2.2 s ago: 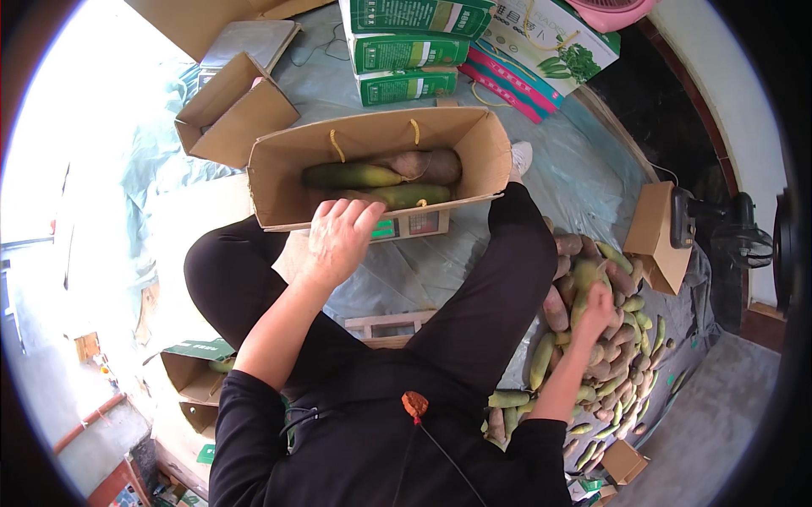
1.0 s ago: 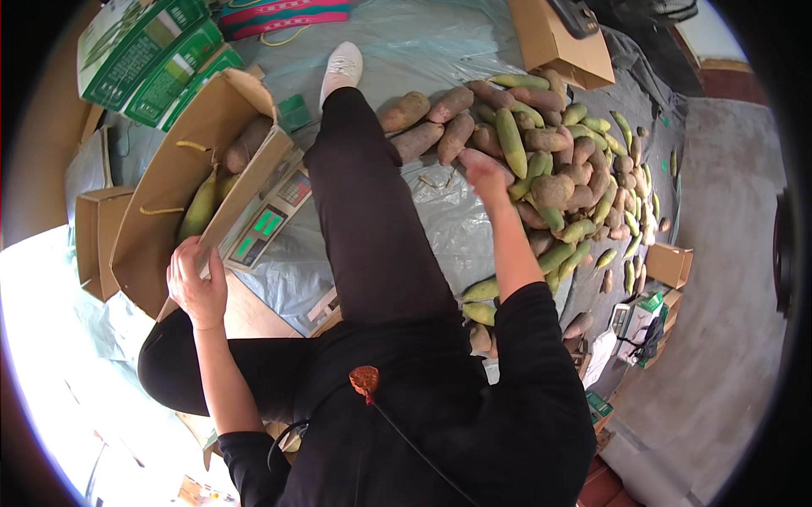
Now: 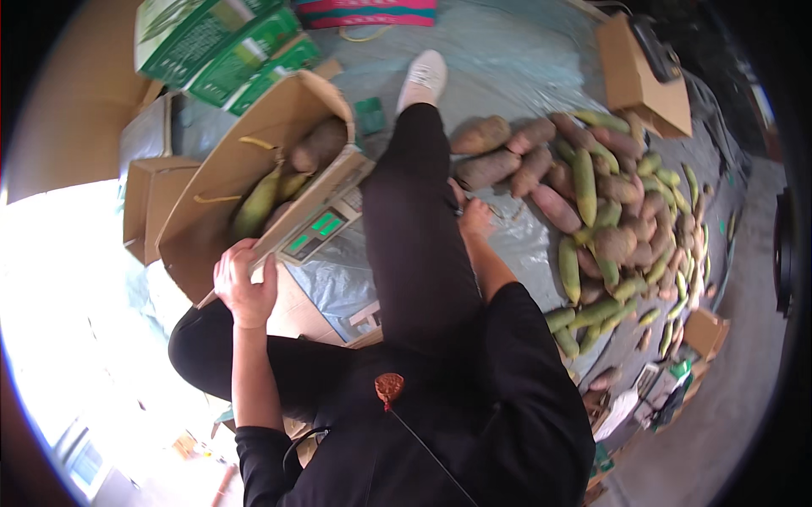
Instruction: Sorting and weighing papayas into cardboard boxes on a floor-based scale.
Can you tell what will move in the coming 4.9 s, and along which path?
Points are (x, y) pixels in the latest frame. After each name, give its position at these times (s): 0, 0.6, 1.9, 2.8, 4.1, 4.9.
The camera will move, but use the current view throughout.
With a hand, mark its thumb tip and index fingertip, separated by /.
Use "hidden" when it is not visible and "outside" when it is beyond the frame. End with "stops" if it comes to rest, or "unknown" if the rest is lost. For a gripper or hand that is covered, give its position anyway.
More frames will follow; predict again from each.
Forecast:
reddish-brown papaya: (457, 194) (501, 177) (309, 163) stops
long reddish-brown papaya: (532, 170) (532, 170) (532, 170) (532, 172) (450, 59) (273, 182)
left hand: (268, 255)/(255, 254) (272, 257)/(256, 259) (267, 251)/(253, 247) (263, 253)/(250, 254) (225, 263)/(203, 246) (175, 280)/(148, 257)
right hand: (452, 223)/(473, 204) (493, 202)/(506, 181) (478, 195)/(482, 183) (509, 182)/(528, 187) (469, 123)/(460, 69) (448, 103)/(445, 80)

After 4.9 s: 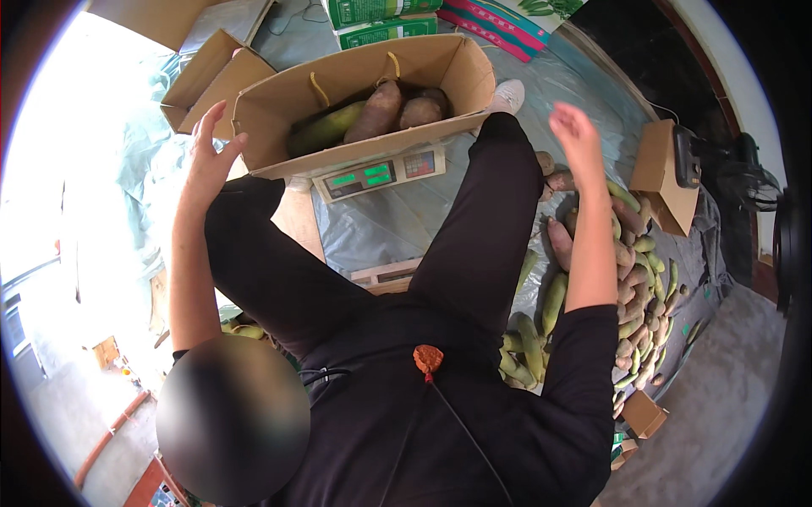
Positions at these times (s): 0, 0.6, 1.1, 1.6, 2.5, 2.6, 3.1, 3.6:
cardboard gift box with yellow handles: (363, 108) (363, 108) (363, 108) (367, 106) (364, 94) (354, 87) (176, 124) (187, 269)
left hand: (244, 135)/(227, 100) (248, 132)/(231, 99) (250, 132)/(231, 98) (252, 135)/(238, 142) (256, 125)/(251, 139) (246, 120)/(242, 134) (135, 182)/(140, 187) (168, 298)/(165, 301)
right hand: (552, 124)/(554, 108) (505, 243)/(498, 240) (511, 225)/(506, 220) (544, 105)/(543, 105) (485, 73)/(497, 84) (481, 58)/(491, 68) (291, 22)/(321, 23) (242, 223)/(249, 213)

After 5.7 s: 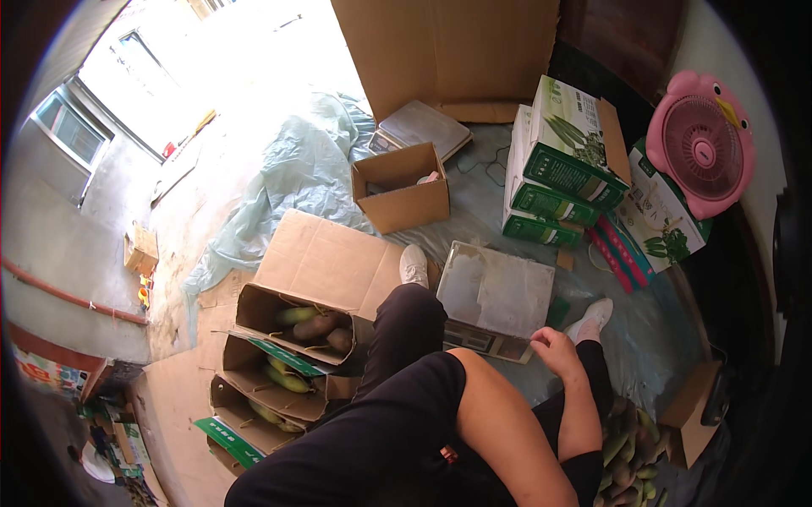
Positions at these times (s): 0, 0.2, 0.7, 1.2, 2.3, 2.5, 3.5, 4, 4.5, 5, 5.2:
cardboard gift box with yellow handles: (577, 139) (577, 139) (577, 139) (577, 139) (577, 139) (577, 139) (553, 149) (548, 200) (506, 281) stops
right hand: (531, 342)/(534, 338) (530, 342)/(532, 336) (531, 341)/(533, 336) (530, 340)/(533, 333) (559, 304)/(559, 299) (602, 246)/(601, 246) (582, 181)/(579, 183) (583, 270)/(578, 268) (557, 342)/(555, 337) (619, 359)/(618, 350) (605, 404)/(608, 397)

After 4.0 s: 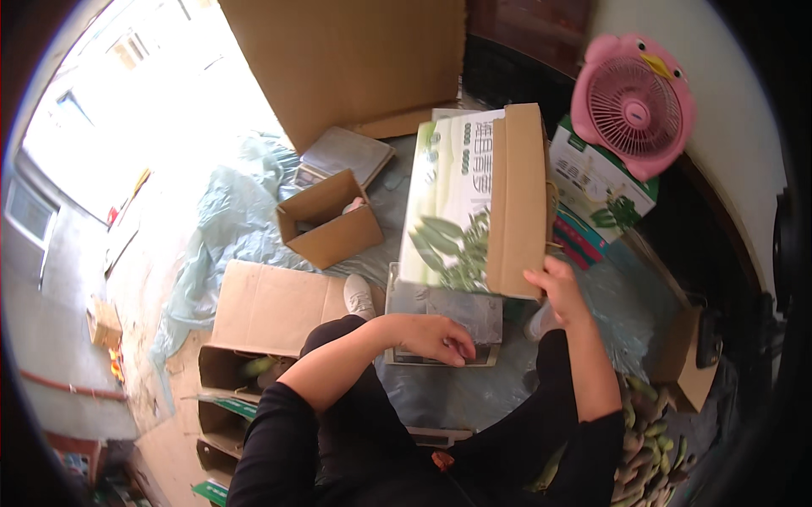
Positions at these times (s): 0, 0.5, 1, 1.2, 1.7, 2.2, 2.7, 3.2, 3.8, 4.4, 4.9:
cardboard gift box with yellow handles: (480, 203) (452, 294) (451, 292) (450, 292) (447, 291) (444, 291) (451, 291) (453, 295) (451, 291) (454, 293) (446, 293)
long green papaya: hidden hidden (558, 459) (558, 459) (558, 459) (554, 455) (553, 455) (587, 394) (442, 292) (448, 302) (448, 302)
left hand: (461, 361)/(470, 354) (458, 357)/(465, 344) (417, 329)/(421, 313) (426, 332)/(427, 320) (421, 331)/(425, 317) (420, 327)/(423, 314) (425, 333)/(427, 320) (429, 338)/(433, 327) (428, 337)/(431, 325) (425, 333)/(428, 323) (421, 332)/(424, 321)
right hand: (527, 270)/(522, 268) (517, 345)/(514, 340) (587, 348)/(585, 339) (586, 389)/(588, 382) (513, 461)/(511, 460) (532, 477)/(549, 477) (534, 463)/(534, 467) (578, 421)/(578, 416) (483, 325)/(494, 313) (588, 379)/(592, 372) (511, 452)/(524, 447)

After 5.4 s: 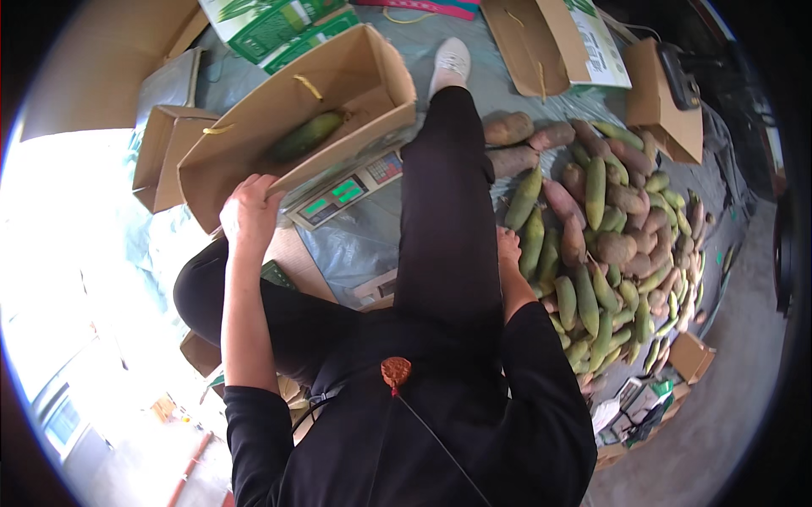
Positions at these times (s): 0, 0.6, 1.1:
right hand: (491, 244)/(498, 232) (518, 233)/(535, 214) (539, 67)/(593, 21)

